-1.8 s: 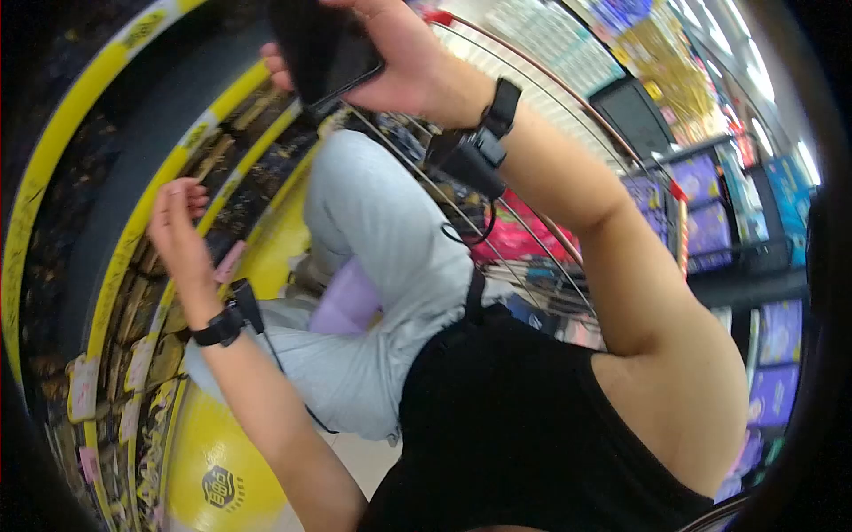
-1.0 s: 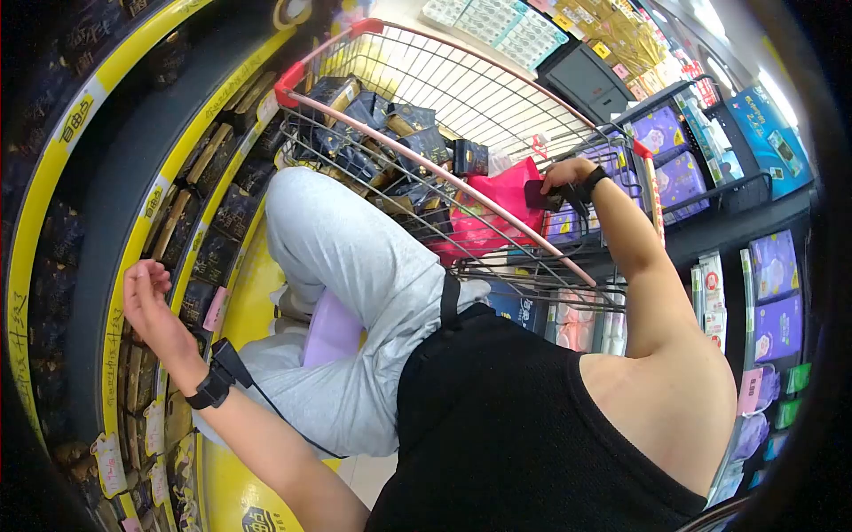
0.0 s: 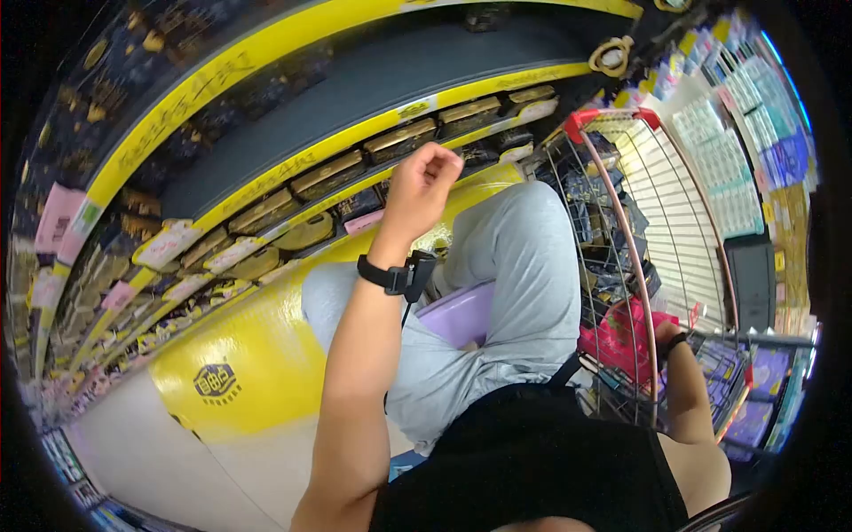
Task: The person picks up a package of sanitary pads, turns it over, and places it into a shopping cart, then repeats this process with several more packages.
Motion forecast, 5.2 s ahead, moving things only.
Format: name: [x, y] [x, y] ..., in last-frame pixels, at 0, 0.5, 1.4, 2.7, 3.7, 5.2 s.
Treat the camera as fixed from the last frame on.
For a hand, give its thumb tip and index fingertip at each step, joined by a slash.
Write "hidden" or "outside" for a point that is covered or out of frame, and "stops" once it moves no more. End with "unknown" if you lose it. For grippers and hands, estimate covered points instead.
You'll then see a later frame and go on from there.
navy and gold sanitary pad package: hidden hidden hidden [119, 231] [369, 205] [365, 134]
left hand: [459, 163]/[457, 167] [449, 170]/[443, 171] [407, 171]/[407, 172] [138, 242]/[101, 239] [374, 221]/[291, 150] [377, 132]/[374, 120]
right hand: [644, 337]/[643, 335] [640, 330]/[639, 328] [686, 308]/[685, 317] [300, 238]/[312, 234] [354, 164]/[326, 188] [397, 126]/[385, 103]

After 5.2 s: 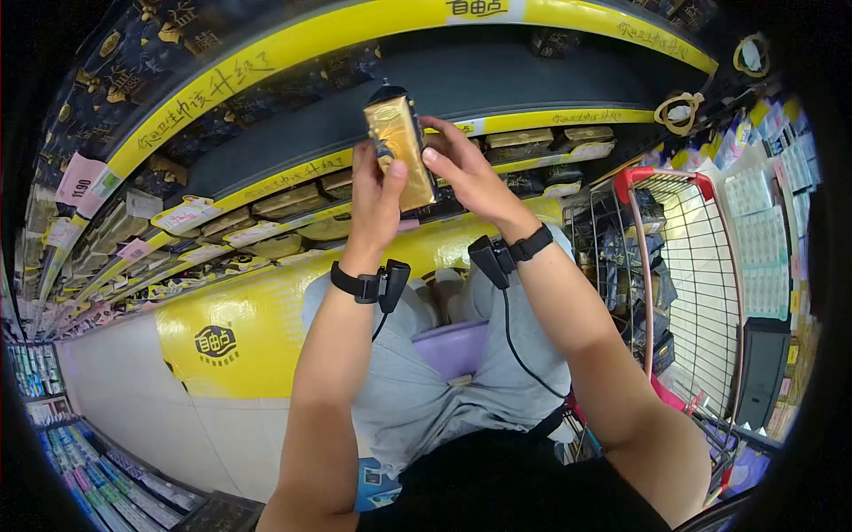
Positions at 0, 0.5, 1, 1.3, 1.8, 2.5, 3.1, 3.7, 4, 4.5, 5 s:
navy and gold sanitary pad package: [398, 149] [412, 130] [408, 150] [416, 153] [392, 160] [650, 288] [676, 253] stops
navy and gold sanitary pad package: hidden hidden hidden hidden hidden hidden hidden [168, 172] [163, 168] [278, 211] [491, 379]
left hand: [396, 160]/[403, 141] [375, 142]/[374, 126] [429, 166]/[387, 125] [388, 160]/[411, 141] [441, 175]/[507, 151] [734, 272]/[705, 212] [233, 164]/[217, 155] [182, 185]/[154, 156] [180, 169]/[133, 157] [240, 217]/[226, 182] [385, 330]/[456, 289]
right hand: [423, 154]/[419, 123] [461, 127]/[455, 98] [457, 126]/[433, 105] [452, 137]/[428, 128] [472, 113]/[449, 130] [496, 153]/[474, 161] [430, 128]/[428, 142] [423, 132]/[423, 146] [417, 134]/[416, 145] [394, 155]/[392, 167] [393, 153]/[384, 180]

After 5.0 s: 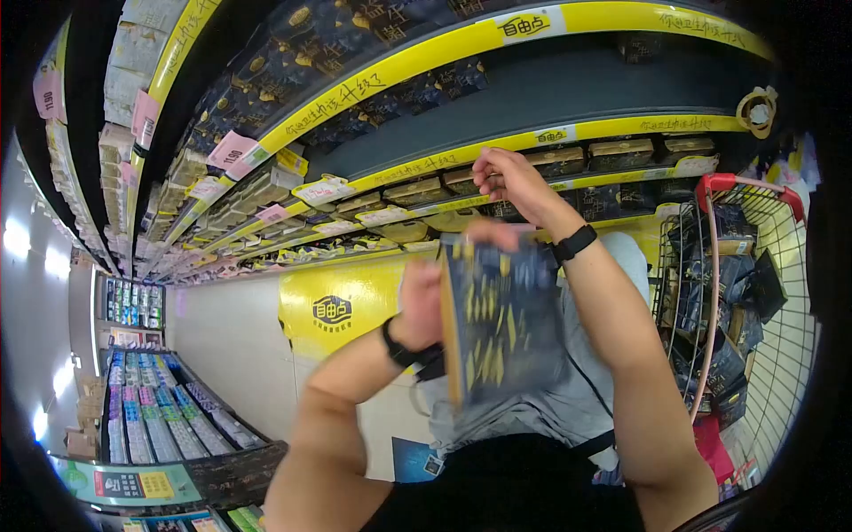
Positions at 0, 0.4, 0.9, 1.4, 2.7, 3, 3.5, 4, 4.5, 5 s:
navy and gold sanitary pad package: [503, 319] [507, 165] [502, 143] [556, 139] [526, 144] [531, 153] [530, 136] [524, 160] [530, 138] [555, 154]
left hand: [426, 254]/[498, 247] [445, 152]/[462, 117] [502, 147]/[477, 123] [533, 144]/[529, 124] [539, 159]/[494, 118] [517, 154]/[508, 127] [489, 140]/[485, 124] [527, 161]/[506, 129] [502, 145]/[493, 125] [509, 149]/[502, 134]
right hand: [483, 150]/[477, 172] [524, 140]/[503, 152] [516, 135]/[512, 122] [540, 140]/[551, 112] [542, 148]/[540, 125] [541, 137]/[539, 127] [557, 131]/[551, 117] [530, 150]/[531, 127] [545, 136]/[546, 112] [530, 154]/[543, 117]

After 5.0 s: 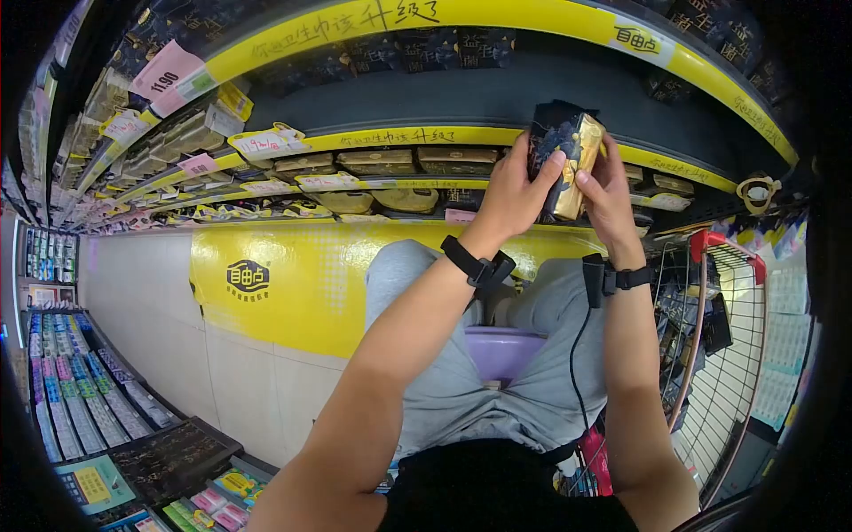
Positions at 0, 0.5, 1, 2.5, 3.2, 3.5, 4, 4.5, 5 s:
navy and gold sanitary pad package: [564, 162] [545, 159] [635, 162] [704, 379] stops
navy and gold sanitary pad package: hidden hidden [715, 295] [708, 294] [695, 218] [516, 207] [525, 135] [545, 162] [533, 158]
left hand: [561, 157]/[542, 132] [586, 189]/[564, 180] [633, 182]/[608, 139] [707, 313]/[727, 289] [739, 296]/[742, 176] [551, 239]/[548, 152] [530, 176]/[505, 127] [533, 172]/[537, 151] [505, 160]/[521, 141]
right hand: [577, 168]/[587, 128] [600, 148]/[571, 167] [620, 140]/[576, 147] [691, 250]/[672, 243] [645, 153]/[626, 164] [606, 146]/[557, 168] [549, 159]/[570, 119] [570, 153]/[560, 125] [599, 144]/[583, 123]

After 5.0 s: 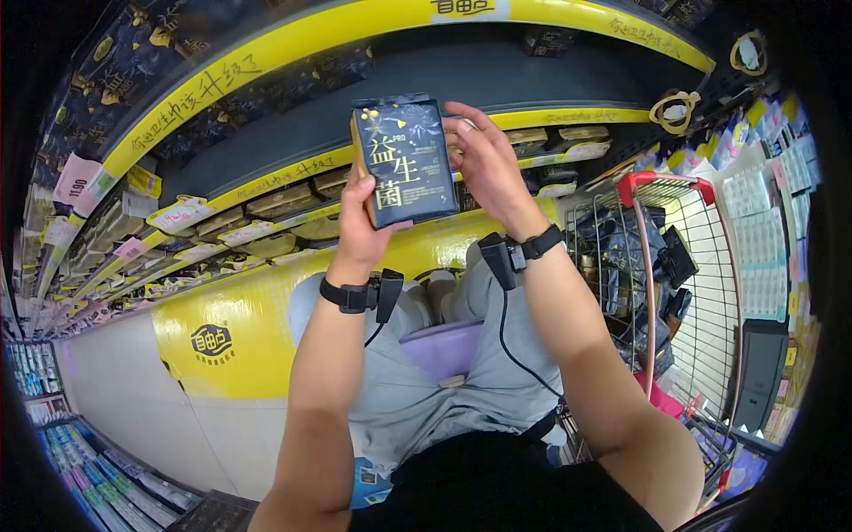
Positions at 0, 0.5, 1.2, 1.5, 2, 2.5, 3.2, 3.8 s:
navy and gold sanitary pad package: [405, 160] [420, 178] [382, 166] [387, 161] [289, 141] [166, 165] [155, 171] [157, 169]
left hand: [363, 176]/[383, 148] [394, 176]/[380, 153] [386, 169]/[339, 144] [383, 174]/[351, 148] [317, 148]/[246, 135] [178, 158]/[131, 172] [175, 166]/[124, 187] [175, 166]/[125, 188]
right hand: [460, 125]/[444, 108] [420, 149]/[408, 142] [421, 157]/[419, 120] [412, 169]/[412, 146] [419, 157]/[414, 145] [403, 180]/[405, 177] [395, 194]/[396, 187] [392, 202]/[395, 193]

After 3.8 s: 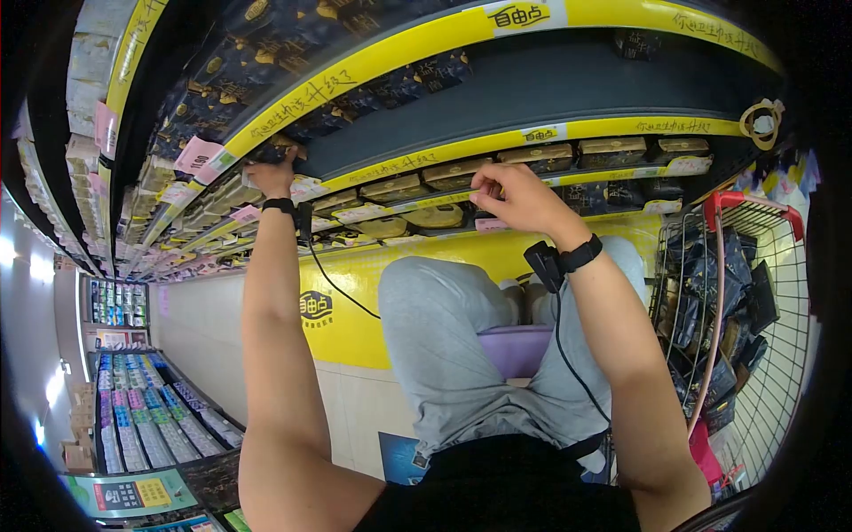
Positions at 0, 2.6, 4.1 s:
navy and gold sanitary pad package: hidden [730, 222] [516, 147]
left hand: [293, 150]/[245, 164] [732, 189]/[727, 130] [499, 160]/[488, 143]
right hand: [476, 198]/[481, 190] [488, 224]/[487, 209] [544, 125]/[519, 130]

